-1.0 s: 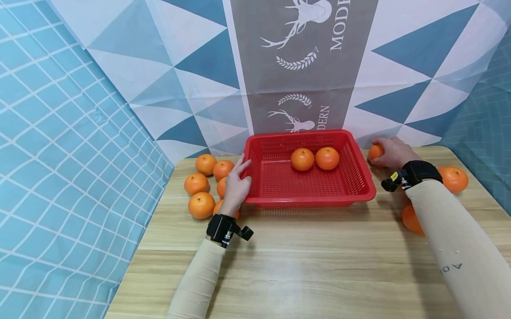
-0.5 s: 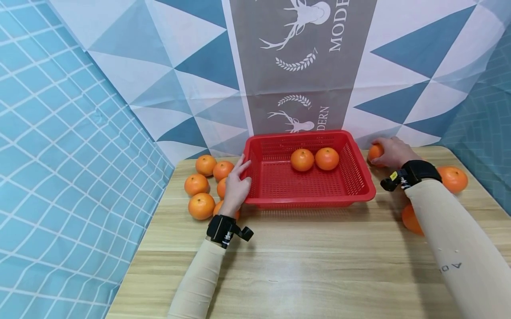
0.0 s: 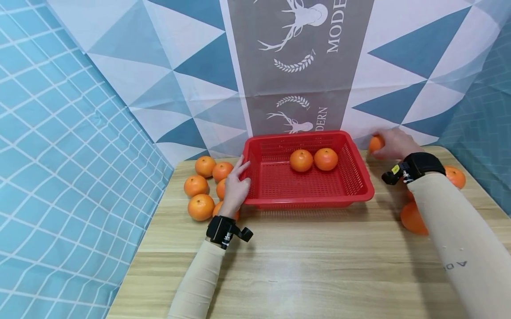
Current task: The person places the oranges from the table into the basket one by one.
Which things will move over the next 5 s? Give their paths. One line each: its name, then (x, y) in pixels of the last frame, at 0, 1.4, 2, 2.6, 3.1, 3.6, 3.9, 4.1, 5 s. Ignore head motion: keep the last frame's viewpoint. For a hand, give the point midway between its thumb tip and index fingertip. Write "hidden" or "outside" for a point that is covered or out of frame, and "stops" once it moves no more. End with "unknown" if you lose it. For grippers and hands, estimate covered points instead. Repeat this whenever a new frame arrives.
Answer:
orange: (379, 146) (366, 122) (345, 123) (324, 129) (306, 136) (289, 140) (281, 141) (274, 143) (269, 154)
right hand: (372, 146) (359, 122) (338, 123) (315, 128) (297, 136) (279, 142) (271, 143) (265, 144) (260, 154)

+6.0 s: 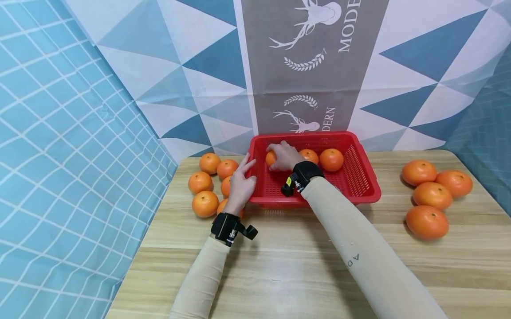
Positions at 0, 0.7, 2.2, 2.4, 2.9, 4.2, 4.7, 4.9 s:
right hand: (264, 160) (264, 162) (262, 147) (266, 144) (286, 141) (368, 134) (399, 140) (416, 139)

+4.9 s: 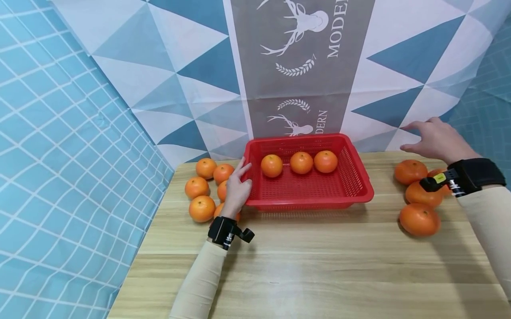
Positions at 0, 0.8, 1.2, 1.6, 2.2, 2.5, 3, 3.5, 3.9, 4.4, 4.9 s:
orange: (410, 173) (410, 173) (410, 173) (410, 173) (406, 173) (405, 173) (405, 172) (407, 164) (408, 156) (411, 145) (405, 147)
right hand: (405, 139) (404, 155) (398, 167) (396, 170) (395, 174) (396, 174) (396, 173) (398, 164) (400, 156) (405, 144) (396, 145)

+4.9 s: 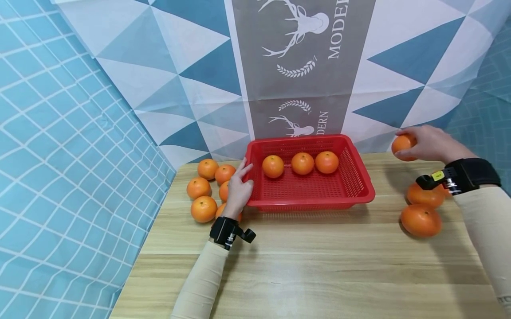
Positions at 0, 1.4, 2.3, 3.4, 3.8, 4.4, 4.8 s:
orange: (406, 147) (348, 143) (318, 153) (314, 165) (314, 170) (314, 174) (314, 175)
right hand: (397, 145) (339, 144) (307, 154) (304, 167) (303, 172) (303, 176) (304, 179)

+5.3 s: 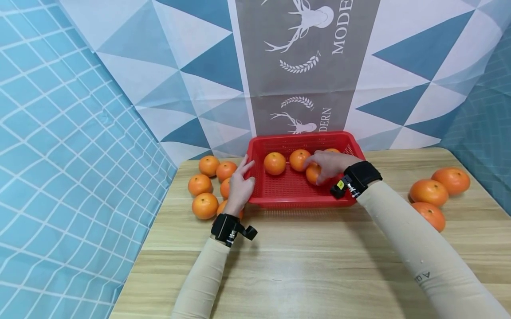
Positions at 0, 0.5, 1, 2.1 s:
right hand: (306, 177) (307, 175) (311, 165) (363, 148)

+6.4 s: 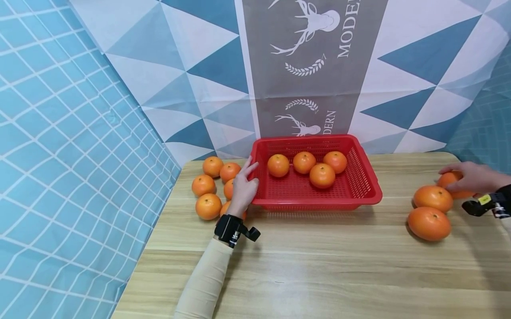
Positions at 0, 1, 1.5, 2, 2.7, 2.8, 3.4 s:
orange: hidden hidden hidden (435, 158) (396, 148) (392, 147) (368, 144)

